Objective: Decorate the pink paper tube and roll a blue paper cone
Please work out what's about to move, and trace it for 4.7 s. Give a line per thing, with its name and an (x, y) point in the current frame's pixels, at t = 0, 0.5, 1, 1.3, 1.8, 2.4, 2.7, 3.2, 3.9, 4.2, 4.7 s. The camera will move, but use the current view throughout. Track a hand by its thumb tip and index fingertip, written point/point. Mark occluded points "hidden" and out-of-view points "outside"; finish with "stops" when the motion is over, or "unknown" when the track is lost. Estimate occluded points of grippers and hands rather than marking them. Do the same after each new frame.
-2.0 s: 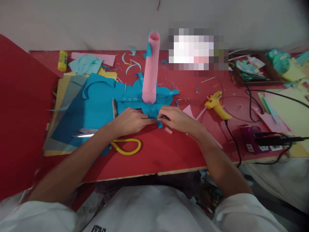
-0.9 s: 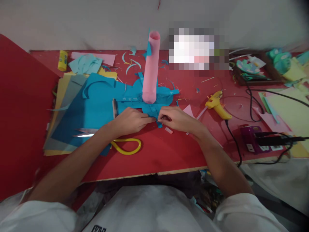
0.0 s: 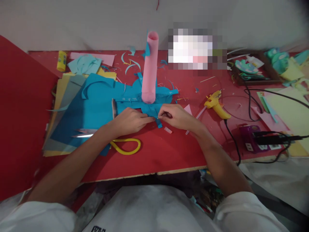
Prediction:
left hand: (144, 120)/(153, 120) (145, 120)/(153, 121) (145, 120)/(153, 121) (144, 120)/(153, 121) (145, 120)/(152, 121) (144, 120)/(153, 121) (144, 120)/(153, 121) (144, 120)/(153, 121) (144, 120)/(153, 121) (145, 120)/(152, 121) (150, 118)/(146, 118)
right hand: (159, 117)/(161, 120) (161, 118)/(162, 120) (161, 118)/(162, 121) (161, 119)/(162, 121) (159, 119)/(161, 122) (160, 119)/(161, 122) (161, 119)/(161, 122) (162, 120)/(162, 123) (160, 119)/(161, 122) (158, 118)/(160, 121) (152, 115)/(154, 117)

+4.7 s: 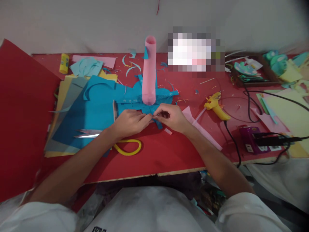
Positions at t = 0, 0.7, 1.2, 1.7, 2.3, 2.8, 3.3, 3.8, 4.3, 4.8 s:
left hand: (150, 120)/(146, 120) (148, 117)/(146, 119) (149, 117)/(146, 120) (149, 117)/(145, 120) (148, 117)/(145, 120) (148, 117)/(145, 120) (148, 117)/(145, 120) (148, 117)/(145, 120) (148, 117)/(146, 119) (146, 110)/(144, 109)
right hand: (152, 116)/(155, 118) (167, 97)/(159, 103) (165, 100)/(169, 107) (176, 88)/(167, 102) (175, 90)/(177, 109) (171, 94)/(174, 109) (165, 101)/(164, 98) (164, 101)/(168, 106) (173, 95)/(175, 112) (156, 108)/(157, 111)

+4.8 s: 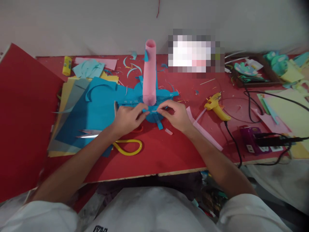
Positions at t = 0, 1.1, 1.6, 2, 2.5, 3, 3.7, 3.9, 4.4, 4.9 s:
metal tweezers: (116, 108) (116, 113) (134, 111) (146, 114) (146, 114) (147, 116) stops
tiny pale paper strip: (153, 111) (174, 93) (161, 106) (158, 109) (158, 110) (157, 112) (157, 111) (157, 111) (156, 112) hidden
left hand: (146, 110)/(144, 109) (120, 110)/(110, 114) (136, 110)/(131, 114) (147, 117)/(142, 117) (146, 117)/(141, 117) (147, 118)/(141, 119) (147, 117)/(141, 118) (147, 117)/(141, 118) (148, 118)/(141, 119) (148, 118)/(144, 117)
right hand: (157, 108)/(157, 112) (178, 90)/(178, 92) (164, 108)/(165, 106) (160, 107)/(161, 108) (160, 107)/(161, 111) (159, 109)/(160, 113) (160, 108)/(160, 111) (160, 108)/(161, 112) (158, 110)/(159, 113) (155, 114)/(155, 112)

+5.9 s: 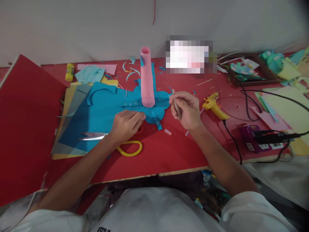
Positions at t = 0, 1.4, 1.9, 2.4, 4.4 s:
metal tweezers: (177, 110) (183, 100) (192, 99) (187, 100) (180, 96)
left hand: (143, 118)/(144, 119) (152, 84)/(143, 43) (162, 75)/(156, 50) (154, 79)/(156, 62) (155, 81)/(164, 65)
right hand: (177, 97)/(172, 98) (169, 97)/(169, 98) (177, 93)/(176, 95) (172, 96)/(171, 98) (174, 98)/(172, 94)

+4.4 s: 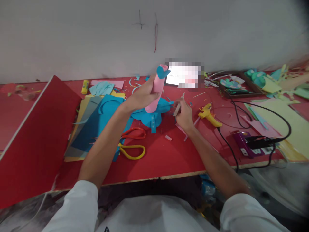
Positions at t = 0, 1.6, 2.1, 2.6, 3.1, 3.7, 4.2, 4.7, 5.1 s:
metal tweezers: (179, 106) (165, 114) (171, 110) (170, 116) (168, 115) (167, 115) (166, 116) (171, 112) (172, 110)
left hand: (158, 95)/(164, 82) (171, 91)/(167, 89) (171, 90)/(164, 90) (171, 91)/(167, 88) (169, 91)/(167, 89) stops
right hand: (174, 108)/(172, 105) (155, 117)/(162, 119) (160, 113)/(164, 116) (162, 120)/(164, 120) (159, 119)/(163, 120) (158, 119)/(163, 121) (158, 119)/(163, 121) (161, 115)/(165, 118) (162, 113)/(167, 118)

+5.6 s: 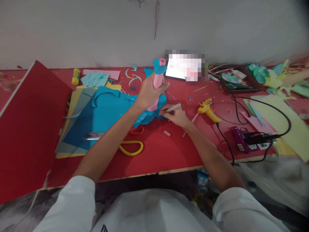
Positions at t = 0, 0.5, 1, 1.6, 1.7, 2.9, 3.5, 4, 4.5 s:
metal tweezers: (172, 109) (165, 116) (165, 116) (164, 112) (164, 112) (164, 114) (163, 114) (197, 96) (205, 94)
left hand: (171, 83)/(166, 80) (171, 83)/(168, 78) (172, 83)/(166, 81) (171, 84)/(166, 83) (171, 83)/(166, 82) (171, 83)/(165, 84) (171, 83)/(164, 84) (171, 82)/(163, 83) (162, 80)/(155, 58)
right hand: (159, 113)/(160, 114) (154, 121)/(157, 123) (155, 121)/(159, 122) (153, 119)/(159, 120) (153, 119)/(158, 120) (154, 119)/(159, 121) (153, 120)/(159, 121) (188, 92)/(189, 101) (203, 85)/(198, 97)

